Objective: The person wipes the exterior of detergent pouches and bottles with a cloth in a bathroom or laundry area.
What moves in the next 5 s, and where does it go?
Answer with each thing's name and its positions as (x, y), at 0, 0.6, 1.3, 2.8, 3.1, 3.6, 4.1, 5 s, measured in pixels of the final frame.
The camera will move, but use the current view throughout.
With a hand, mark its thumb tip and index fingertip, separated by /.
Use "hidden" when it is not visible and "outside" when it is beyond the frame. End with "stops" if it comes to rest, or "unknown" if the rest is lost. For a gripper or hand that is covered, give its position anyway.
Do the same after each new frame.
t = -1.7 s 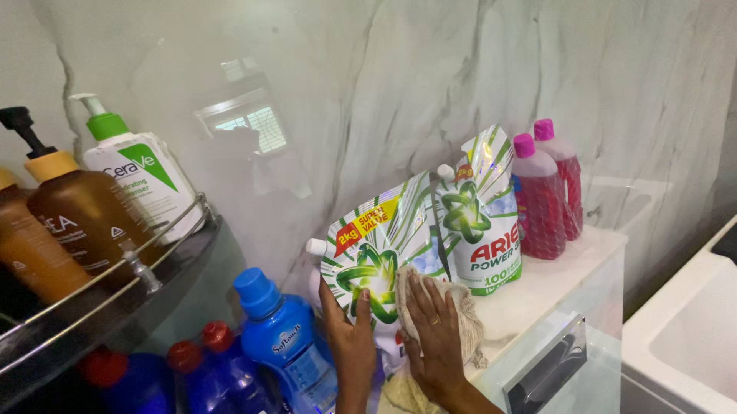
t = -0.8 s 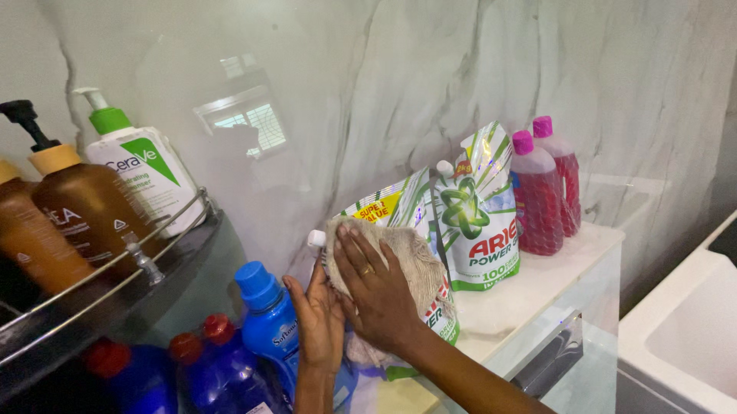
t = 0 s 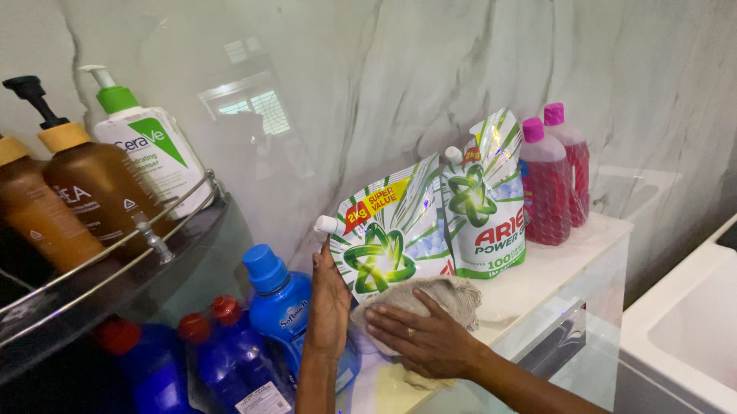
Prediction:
beige cleaning cloth: (420, 319) (436, 347) (473, 335) (462, 347) (461, 360) (412, 288) (403, 284) (431, 324)
left hand: (315, 255)/(339, 228) (343, 256)/(339, 229) (355, 258)/(344, 229) (353, 262)/(333, 228) (352, 263)/(333, 230) (349, 266)/(349, 241) (322, 267)/(351, 253) (348, 264)/(355, 245)
right hand: (405, 360)/(372, 330) (419, 397)/(396, 366) (453, 380)/(449, 364) (417, 358)/(449, 306) (434, 373)/(444, 335) (398, 318)/(399, 267) (379, 333)/(358, 280) (427, 378)/(404, 348)

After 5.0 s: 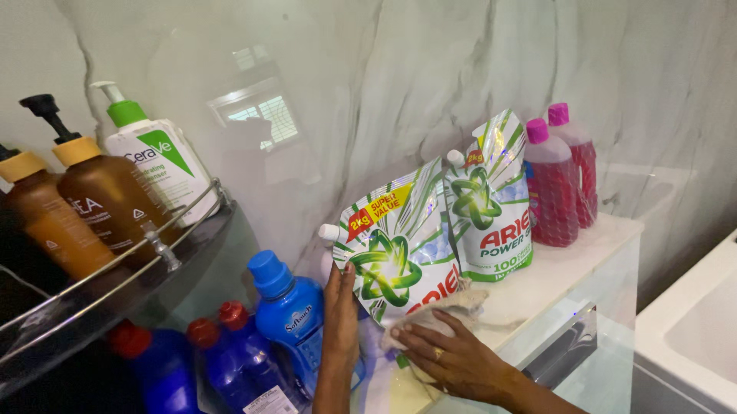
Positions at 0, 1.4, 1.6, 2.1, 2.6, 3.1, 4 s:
white and green Ariel detergent pouch: (403, 263) (410, 273) (409, 272) (410, 277) (411, 275) (411, 273) (407, 270)
beige cleaning cloth: (433, 325) (362, 253) (365, 256) (398, 243) (408, 243) (420, 228) (433, 240)
left hand: (348, 266)/(357, 248) (387, 279)/(367, 261) (388, 282)/(359, 259) (377, 254)/(351, 237) (351, 254)/(340, 240) stops
right hand: (429, 380)/(406, 350) (355, 289)/(325, 245) (353, 282)/(331, 250) (392, 253)/(388, 223) (390, 262)/(381, 211) (395, 244)/(399, 187) (408, 249)/(412, 200)

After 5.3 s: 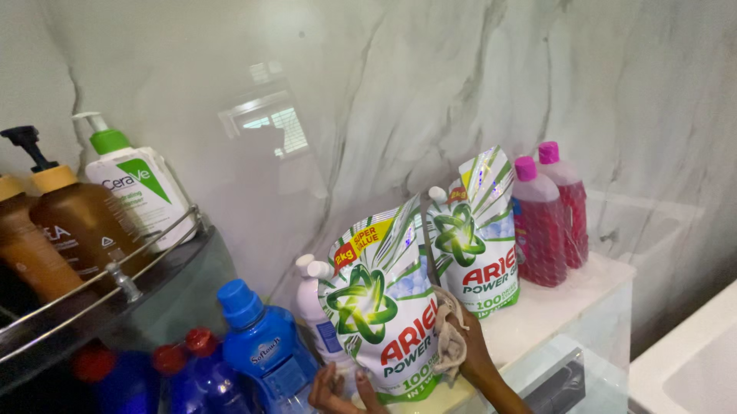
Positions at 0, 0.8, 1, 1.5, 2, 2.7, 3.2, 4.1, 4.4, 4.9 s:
beige cleaning cloth: (449, 334) (470, 341) (467, 346) (491, 363) (401, 385) outside (481, 371) (454, 373) (463, 382) (451, 338)
left hand: (347, 368)/(319, 367) (392, 373)/(358, 364) (387, 372)/(354, 363) (367, 378)/(351, 363) (341, 392)/(358, 367) (355, 388)/(353, 369) (361, 382)/(350, 368) (369, 379)/(353, 364) (370, 380)/(353, 365) (363, 380)/(352, 366)
right hand: (446, 316)/(439, 300) (470, 325)/(464, 308) (471, 332)/(468, 314) (492, 352)/(488, 325) outside/(346, 382) outside (490, 363)/(481, 346) (439, 373)/(453, 335) (444, 378)/(455, 350) (462, 322)/(452, 318)

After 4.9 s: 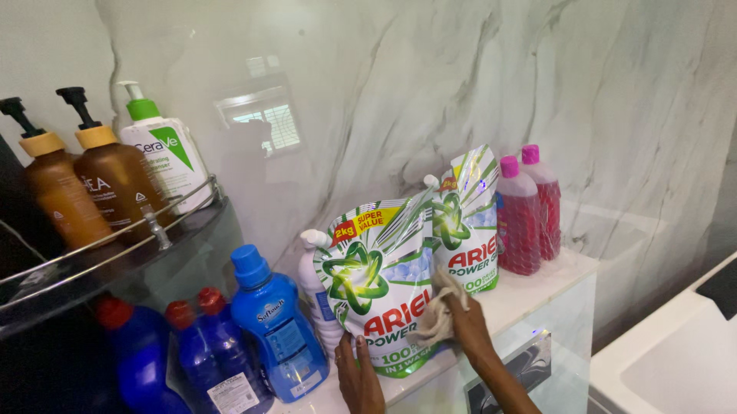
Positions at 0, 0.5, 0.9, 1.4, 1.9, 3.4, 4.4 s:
beige cleaning cloth: (440, 309) (444, 322) (444, 325) (444, 329) (423, 287) (388, 324) (405, 290)
left hand: (360, 342)/(349, 332) (391, 343)/(350, 330) (391, 342)/(356, 335) (386, 344)/(354, 323) (372, 327)/(339, 309) (324, 281)/(345, 280) (328, 282)/(346, 279)
right hand: (450, 295)/(441, 293) (446, 304)/(442, 297) (449, 307)/(448, 296) (449, 315)/(449, 299) (408, 307)/(399, 269) (365, 360)/(350, 314) (387, 308)/(381, 267)

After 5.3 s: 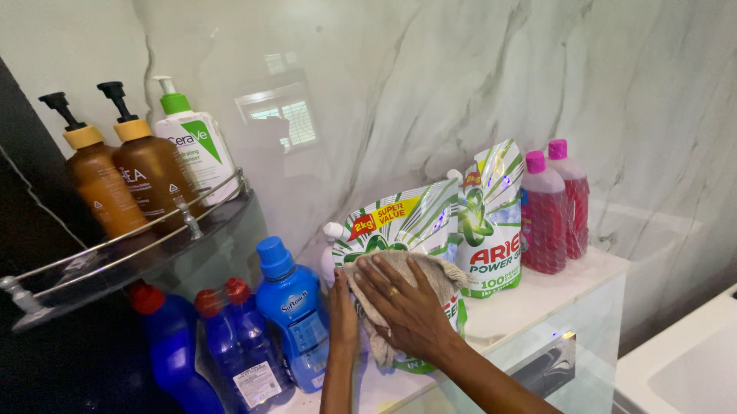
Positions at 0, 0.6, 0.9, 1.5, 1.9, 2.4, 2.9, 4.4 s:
white and green Ariel detergent pouch: (405, 276) (407, 274) (404, 270) (401, 267) (407, 273) (408, 266) stops
beige cleaning cloth: (397, 294) (412, 261) (412, 264) (423, 288) (442, 304) (426, 280) (412, 278) (442, 312)
left hand: (337, 272)/(356, 264) (336, 235)/(358, 243) (337, 233)/(358, 241) (337, 230)/(362, 240) (346, 228)/(359, 251) (351, 243)/(363, 246) (370, 264)/(373, 253) (382, 321)/(377, 309)
right hand: (377, 325)/(358, 277) (382, 276)/(377, 232) (383, 278)/(377, 236) (403, 307)/(392, 271) (429, 325)/(419, 283) (406, 294)/(397, 258) (391, 299)/(383, 256) (444, 305)/(458, 273)

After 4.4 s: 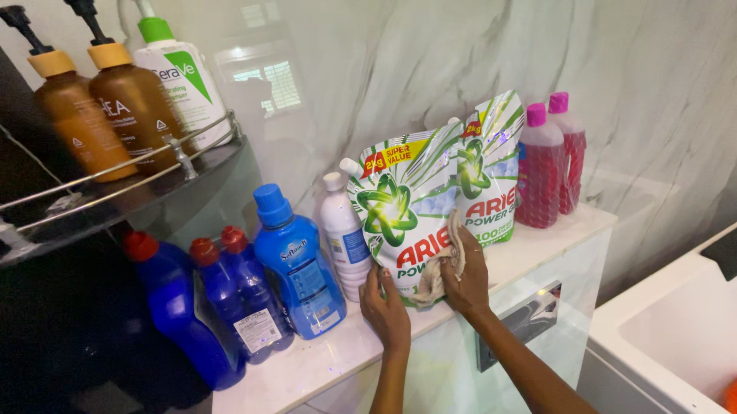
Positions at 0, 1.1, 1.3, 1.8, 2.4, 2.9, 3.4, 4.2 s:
white and green Ariel detergent pouch: (411, 217) (418, 228) (419, 228) (420, 223) (424, 228) stops
beige cleaning cloth: (443, 265) (461, 257) (465, 257) (466, 254) (471, 260) (470, 253) stops
left hand: (385, 273)/(379, 262) (378, 279)/(379, 275) (378, 278)/(382, 277) (388, 272)/(386, 265) (384, 274)/(381, 266) (389, 272)/(396, 275) (388, 273)/(396, 283) (385, 280)/(381, 272)
right hand: (446, 258)/(460, 227) (469, 249)/(475, 232) (473, 245)/(478, 231) (473, 245)/(478, 233) (479, 246)/(482, 234) (476, 241)/(474, 234) (476, 243)/(472, 235) (481, 242)/(482, 235)

